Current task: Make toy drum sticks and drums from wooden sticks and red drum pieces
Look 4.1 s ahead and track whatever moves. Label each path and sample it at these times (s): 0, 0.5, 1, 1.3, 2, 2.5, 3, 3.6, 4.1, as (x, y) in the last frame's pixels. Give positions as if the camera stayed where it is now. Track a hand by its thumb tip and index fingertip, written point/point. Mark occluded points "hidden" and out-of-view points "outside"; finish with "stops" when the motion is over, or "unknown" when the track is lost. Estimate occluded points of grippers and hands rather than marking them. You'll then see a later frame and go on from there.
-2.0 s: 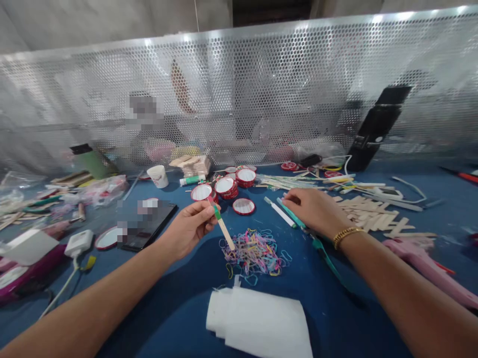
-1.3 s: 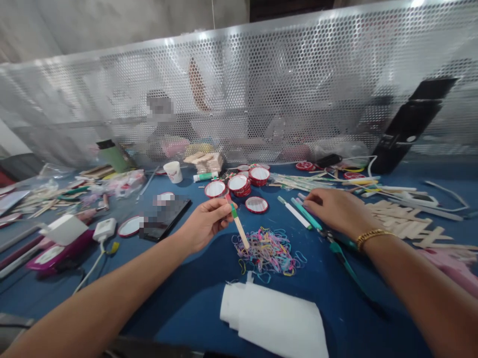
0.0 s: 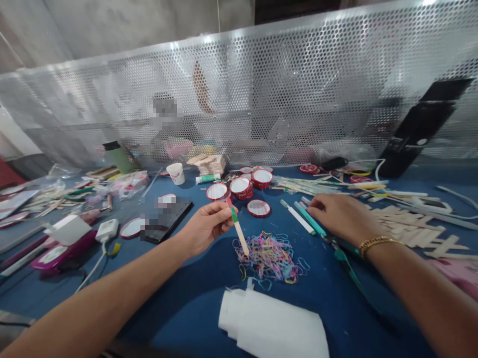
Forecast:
flat wooden stick with red and green tip: (238, 228) (237, 226) (237, 225) (235, 224) (235, 219) stops
red-rimmed white drum disc: (258, 208) (258, 208) (258, 208) (256, 206) (260, 215) (249, 231) (248, 235) stops
right hand: (310, 207)/(312, 211) (311, 219)/(311, 218) (287, 209)/(292, 208) (250, 207)/(267, 203) (260, 228)/(267, 196) (253, 247)/(258, 213) (248, 252)/(254, 218) (244, 255)/(251, 220) (243, 254)/(250, 221)

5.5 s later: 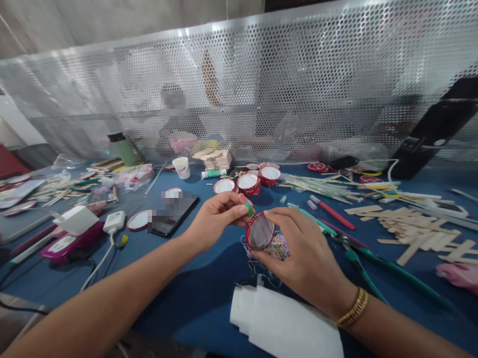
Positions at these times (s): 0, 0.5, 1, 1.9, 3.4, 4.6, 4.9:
flat wooden stick with red and green tip: (252, 214) (260, 201) (262, 202) (260, 199) (257, 202) stops
red-rimmed white drum disc: (260, 232) (269, 222) (269, 223) (264, 221) (260, 224) stops
left hand: (252, 208)/(247, 208) (255, 210)/(266, 222) (259, 216)/(261, 227) (254, 208)/(257, 216) (254, 207)/(258, 209) (256, 210)/(260, 215) (256, 210)/(259, 215)
right hand: (256, 249)/(264, 217) (261, 237)/(274, 208) (261, 235)/(274, 213) (269, 238)/(271, 209) (264, 242)/(269, 216) stops

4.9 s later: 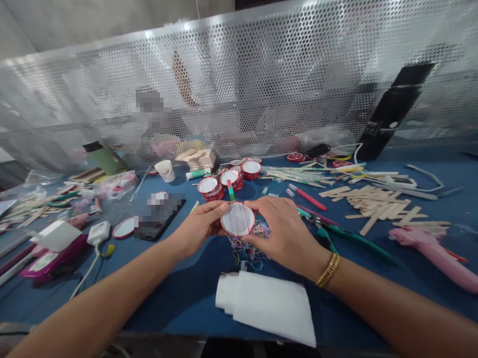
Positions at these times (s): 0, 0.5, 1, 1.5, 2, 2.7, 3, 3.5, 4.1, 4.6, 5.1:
flat wooden stick with red and green tip: (232, 198) (233, 197) (233, 198) (231, 198) (230, 200) (222, 200) (224, 201) (226, 205) stops
red-rimmed white drum disc: (238, 219) (238, 217) (238, 218) (236, 221) (235, 222) (223, 219) (225, 220) (225, 223) stops
left hand: (231, 204)/(236, 209) (230, 203)/(235, 209) (229, 204)/(234, 210) (230, 205)/(236, 210) (233, 207)/(234, 210) (226, 206)/(224, 202) (229, 208)/(226, 202) (227, 211)/(227, 206) (227, 209)/(228, 206) (226, 210)/(228, 207) (223, 212)/(226, 203)
right hand: (243, 235)/(245, 208) (243, 234)/(245, 207) (243, 234)/(245, 208) (241, 239)/(243, 211) (240, 240)/(242, 209) (316, 169)/(312, 171) (314, 172)/(312, 172) (305, 176)/(307, 170) (314, 180)/(315, 175) (311, 181)/(313, 174) (324, 171)/(320, 171)

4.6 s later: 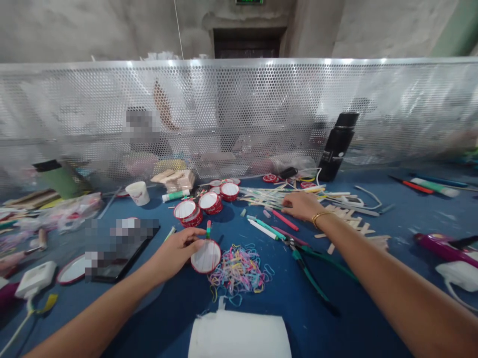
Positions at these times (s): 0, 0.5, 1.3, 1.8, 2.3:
right hand: (287, 205)/(288, 198) (297, 195)/(294, 195) (258, 197)/(257, 190) (256, 197)/(254, 190) (254, 172)/(252, 172)

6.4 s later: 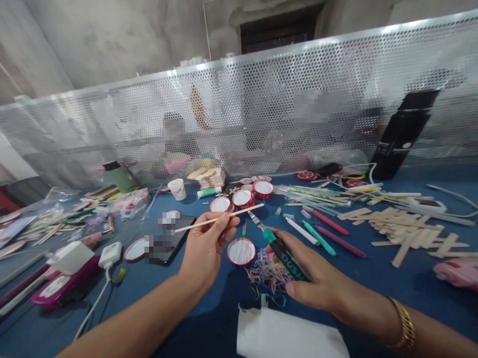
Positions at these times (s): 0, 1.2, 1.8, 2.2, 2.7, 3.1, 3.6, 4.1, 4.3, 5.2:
thin round wooden stick: (220, 218) (239, 234) (243, 236) (241, 244) (248, 231) (248, 231) (262, 228) stops
green-handled cutting pliers: (282, 254) (301, 247) (305, 245) (299, 248) (302, 252) (299, 253) (301, 252) (295, 256) stops
left hand: (231, 215)/(224, 218) (242, 231)/(256, 237) (242, 236)/(259, 243) (250, 242)/(250, 240) (249, 235)/(260, 232) (252, 235)/(259, 232) (261, 233)/(263, 235) (262, 232)/(259, 241) (262, 231)/(259, 242) (261, 231)/(256, 250)
right hand: (284, 286)/(266, 231) (309, 278)/(283, 225) (316, 270)/(283, 225) (308, 276)/(277, 229) (309, 285)/(279, 229) (305, 285)/(278, 230) (302, 277)/(279, 239) (294, 275)/(286, 261) (291, 272)/(281, 253) (301, 275)/(281, 244)

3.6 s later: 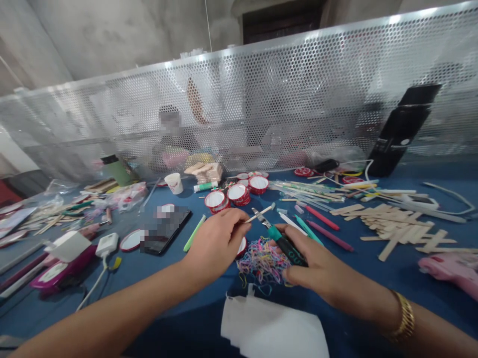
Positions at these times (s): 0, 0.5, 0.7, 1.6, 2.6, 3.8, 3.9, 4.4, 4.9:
thin round wooden stick: (249, 221) (250, 222) (249, 222) (251, 220) (249, 219) (199, 235) (199, 235) (204, 219) (268, 215)
green-handled cutting pliers: (284, 244) (278, 248) (278, 248) (280, 249) (349, 215) (360, 231) stops
left hand: (248, 225)/(250, 228) (250, 224)/(247, 233) (249, 224)/(247, 235) (248, 224)/(243, 242) (242, 222)/(249, 222) (251, 239)/(254, 245) (251, 240)/(254, 246) (255, 241)/(262, 249) unknown
right hand: (284, 267)/(267, 232) (277, 266)/(271, 253) (275, 263)/(267, 245) (284, 266)/(268, 237) (332, 220)/(356, 221) (271, 244)/(270, 255) (270, 245)/(269, 256) (274, 233)/(271, 244) (266, 238)/(268, 245)

